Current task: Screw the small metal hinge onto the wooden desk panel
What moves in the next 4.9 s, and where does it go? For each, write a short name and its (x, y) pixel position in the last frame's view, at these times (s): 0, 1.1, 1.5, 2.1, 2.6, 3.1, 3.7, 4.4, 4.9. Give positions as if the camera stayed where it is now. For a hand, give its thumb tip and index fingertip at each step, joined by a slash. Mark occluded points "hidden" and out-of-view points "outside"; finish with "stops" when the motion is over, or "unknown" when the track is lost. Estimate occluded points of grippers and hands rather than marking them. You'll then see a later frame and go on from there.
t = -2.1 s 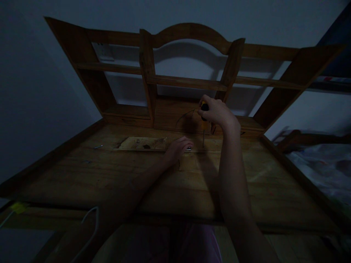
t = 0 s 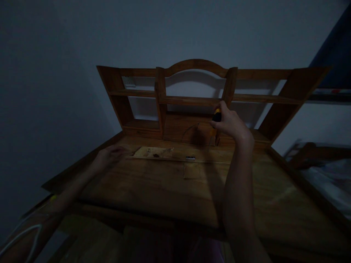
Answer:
yellow and black screwdriver: (216, 125) (199, 131) (194, 130) (191, 132) stops
left hand: (130, 151)/(130, 149) (188, 157)/(190, 158) stops
right hand: (212, 123)/(213, 111) (195, 129)/(197, 121) (190, 125)/(194, 119) (186, 128)/(191, 122) (186, 128)/(190, 123) (185, 128)/(189, 123) (185, 127)/(191, 122) (184, 127)/(190, 122) (186, 127)/(186, 119)

